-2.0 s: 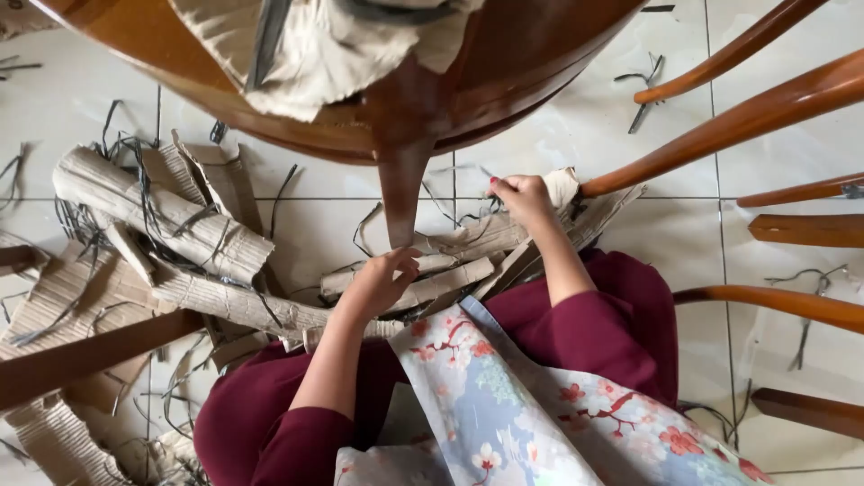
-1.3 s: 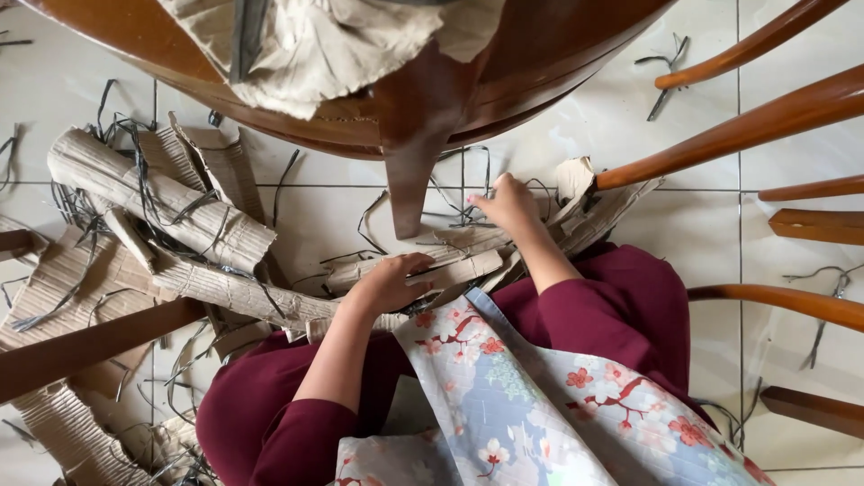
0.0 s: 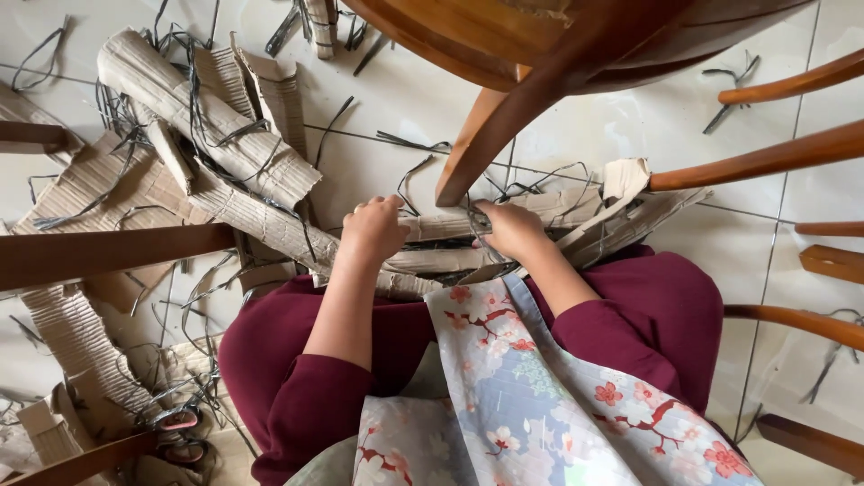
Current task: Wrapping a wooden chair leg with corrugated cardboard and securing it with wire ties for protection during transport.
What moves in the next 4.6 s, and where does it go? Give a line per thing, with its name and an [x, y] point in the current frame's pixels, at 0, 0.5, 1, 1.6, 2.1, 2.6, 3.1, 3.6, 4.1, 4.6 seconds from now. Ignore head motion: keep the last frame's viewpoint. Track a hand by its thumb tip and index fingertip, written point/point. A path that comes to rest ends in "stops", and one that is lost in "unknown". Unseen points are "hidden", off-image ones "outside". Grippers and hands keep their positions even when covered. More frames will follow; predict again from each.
corrugated cardboard sleeve: [452, 223] [457, 189] [396, 214] [252, 263] [413, 199] [503, 184] [518, 170] [517, 165] [498, 149] [509, 137]
dark grey tie strip: [478, 220] [518, 217] [520, 193] [414, 252] [495, 220] hidden hidden hidden hidden hidden
left hand: [406, 230]/[400, 205] [418, 205]/[406, 160] [430, 216]/[427, 198] [332, 221]/[313, 205] [452, 202]/[442, 183] [514, 219]/[500, 154] [521, 209]/[491, 134] [467, 198]/[469, 158] [481, 132]/[481, 115] [498, 120]/[489, 112]
right hand: [483, 236]/[475, 208] [500, 219]/[506, 198] [493, 199]/[491, 174] [432, 267]/[403, 266] [461, 239]/[466, 208] [514, 193]/[533, 164] [547, 169]/[577, 155] [564, 186]/[606, 131] [575, 115]/[576, 114] [558, 129]/[584, 157]

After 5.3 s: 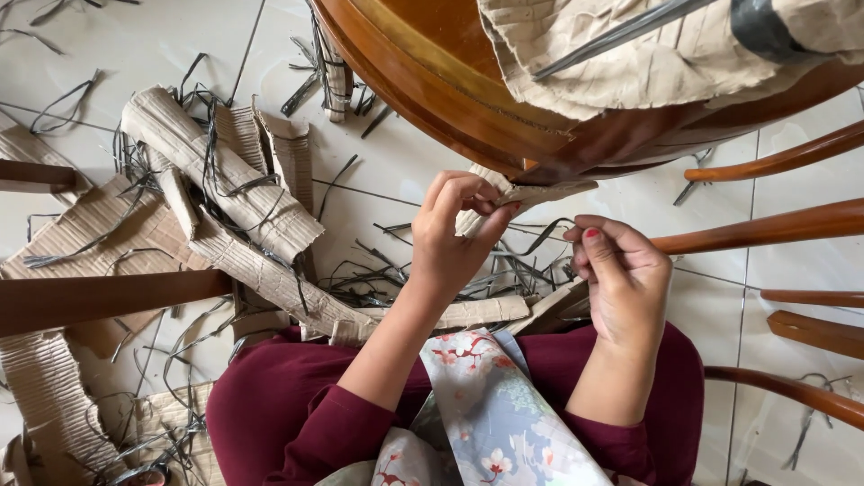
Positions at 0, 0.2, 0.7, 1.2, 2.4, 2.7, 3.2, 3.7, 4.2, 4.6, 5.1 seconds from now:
corrugated cardboard sleeve: [510, 198] [510, 199] [501, 198] [496, 202] [481, 213] [479, 214] [480, 213] [478, 207] [468, 210] stops
dark grey tie strip: [551, 227] [556, 214] hidden hidden hidden hidden [523, 211] [521, 212] [451, 186] [430, 200] [458, 201]
left hand: [512, 198]/[491, 193] [514, 200]/[492, 198] [494, 197]/[479, 182] [502, 204]/[482, 176] [484, 188]/[477, 166] [491, 187]/[480, 165] [487, 179]/[486, 169] [472, 169]/[474, 147] [426, 187]/[435, 188] [391, 209]/[390, 222] [435, 237]/[436, 240]
right hand: [588, 235]/[579, 223] [595, 233]/[589, 209] [509, 211]/[541, 170] [485, 197]/[513, 176] [495, 192]/[539, 153] [499, 195]/[548, 175] [506, 210]/[535, 211] [504, 203]/[531, 208] [497, 206]/[521, 212] [497, 204]/[521, 209] [466, 218]/[472, 176]

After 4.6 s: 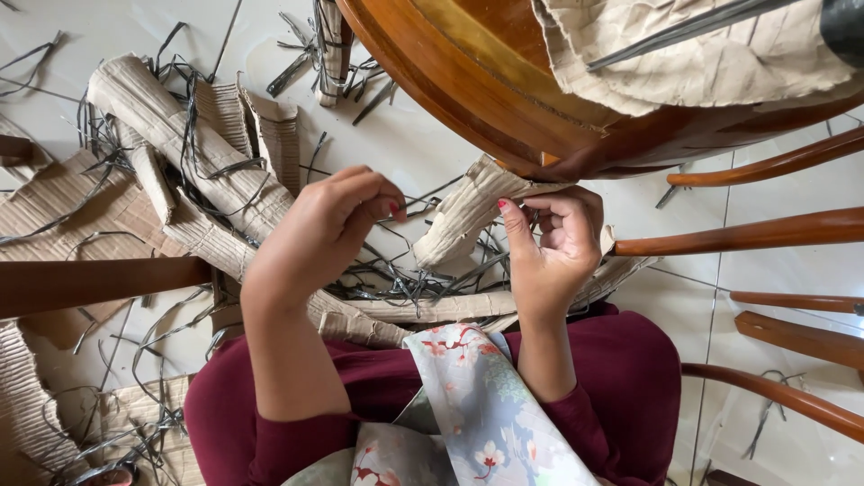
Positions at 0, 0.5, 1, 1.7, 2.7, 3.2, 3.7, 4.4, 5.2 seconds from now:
corrugated cardboard sleeve: [473, 205] [474, 200] [487, 193] [498, 198] [491, 193] [487, 197] [487, 195] [502, 192] [502, 192]
dark grey tie strip: [439, 190] [469, 192] [493, 188] [516, 215] [558, 232] [567, 230] [560, 230] [535, 228] [548, 229]
left hand: [400, 198]/[398, 211] [447, 228]/[447, 231] [473, 245]/[486, 235] [477, 199]/[498, 157] [539, 222]/[547, 226] [545, 215]/[561, 214] [551, 225]/[562, 221] [547, 259]/[559, 260] [555, 262]/[561, 267]
right hand: [505, 197]/[529, 204] [473, 211]/[482, 167] [515, 235]/[486, 198] [513, 225]/[508, 220] [572, 245]/[603, 229] [573, 246]/[589, 233] [584, 237]/[587, 217] [565, 248]/[559, 222] [589, 248]/[587, 242]

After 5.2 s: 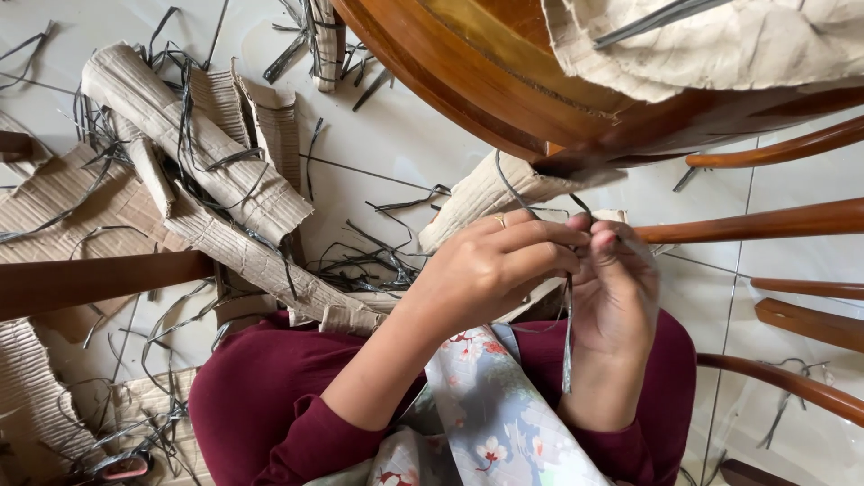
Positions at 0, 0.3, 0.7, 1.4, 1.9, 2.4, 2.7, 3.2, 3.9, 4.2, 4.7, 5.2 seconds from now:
dark grey tie strip: [556, 219] [559, 230] [551, 196] [521, 188] [521, 184] [511, 178] [510, 185] [527, 183] [557, 192] [551, 204] [547, 199] [549, 188]
left hand: [563, 255]/[570, 261] [531, 231]/[531, 235] [486, 179]/[480, 180] [462, 162]/[460, 161] [463, 167]/[465, 167] [462, 163]/[460, 148] [531, 196]/[513, 174] [554, 216]/[553, 205] [550, 197]/[541, 198] [550, 204]/[549, 193] stops
right hand: [600, 238]/[598, 231] [636, 251]/[615, 257] [623, 214]/[621, 210] [557, 177]/[570, 177] [591, 165]/[591, 173] [580, 167]/[570, 161] [580, 159]/[564, 162] [583, 170]/[569, 180] [548, 307]/[543, 296] [473, 317]/[463, 294] [558, 200]/[567, 182] [562, 196]/[556, 199]

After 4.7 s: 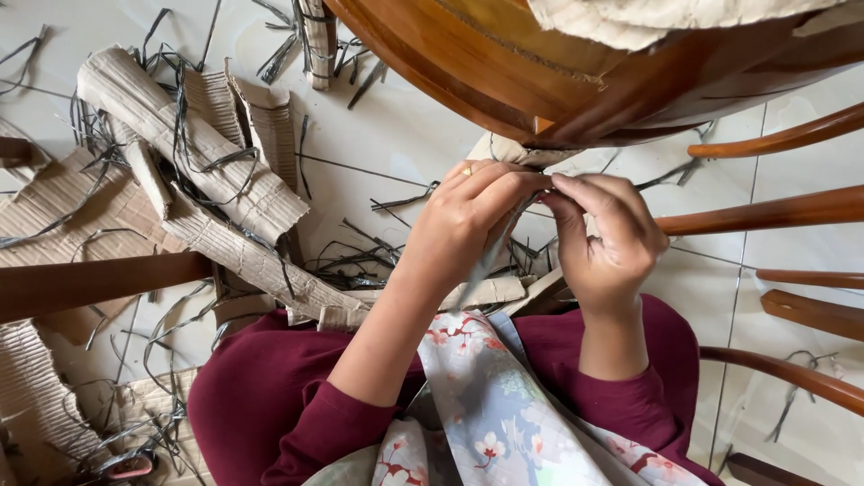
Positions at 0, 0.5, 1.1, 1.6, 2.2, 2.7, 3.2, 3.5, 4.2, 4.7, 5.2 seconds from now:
dark grey tie strip: [543, 192] [545, 179] [552, 175] [548, 185] [540, 185] [532, 195] [525, 188] [524, 181] stops
dark grey tie strip: hidden hidden hidden hidden hidden hidden hidden hidden [437, 270] [480, 246] [518, 200]
left hand: [535, 191]/[542, 188] [539, 191]/[543, 184] [522, 189]/[530, 170] [528, 197]/[519, 172] [531, 191]/[522, 184] [498, 215]/[509, 217] [469, 199]/[466, 200] [426, 250]/[436, 207] [401, 264]/[402, 249] [457, 258]/[457, 257] [457, 218]/[448, 188]
right hand: [549, 191]/[558, 172] [554, 187]/[549, 190] [547, 183]/[550, 184] [555, 196]/[546, 194] [544, 203]/[534, 200] [554, 204]/[563, 207] [598, 184]/[615, 195] [565, 254]/[602, 215] [460, 269]/[463, 265] [497, 244]/[490, 250] [588, 219]/[593, 221]

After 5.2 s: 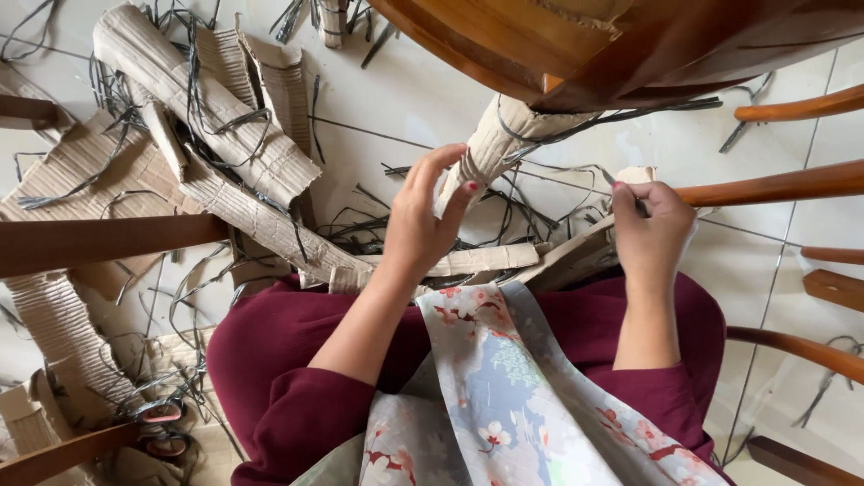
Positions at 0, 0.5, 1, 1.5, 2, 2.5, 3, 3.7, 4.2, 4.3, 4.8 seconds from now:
dark grey tie strip: [540, 165] [476, 155] [466, 153] [468, 145] [454, 151] [479, 166] [491, 193] [493, 190] [501, 175] [503, 172] [480, 186]
left hand: [472, 183]/[464, 151] [467, 128]/[508, 122] [461, 122]/[451, 104] [479, 154]/[474, 123] [426, 170]/[434, 162] [489, 203]/[489, 206] [498, 196]/[511, 192] [482, 187]/[502, 187] [483, 178]/[501, 169] [482, 178]/[499, 169] [482, 211]/[484, 194]
right hand: [616, 187]/[621, 190] [530, 159]/[522, 157] [540, 159]/[529, 164] [547, 157]/[528, 155] [541, 163]/[525, 157] [525, 170]/[526, 171] [488, 209]/[494, 203] [494, 189]/[503, 201] [492, 189]/[488, 190] [486, 194]/[483, 197] [486, 204]/[487, 210]

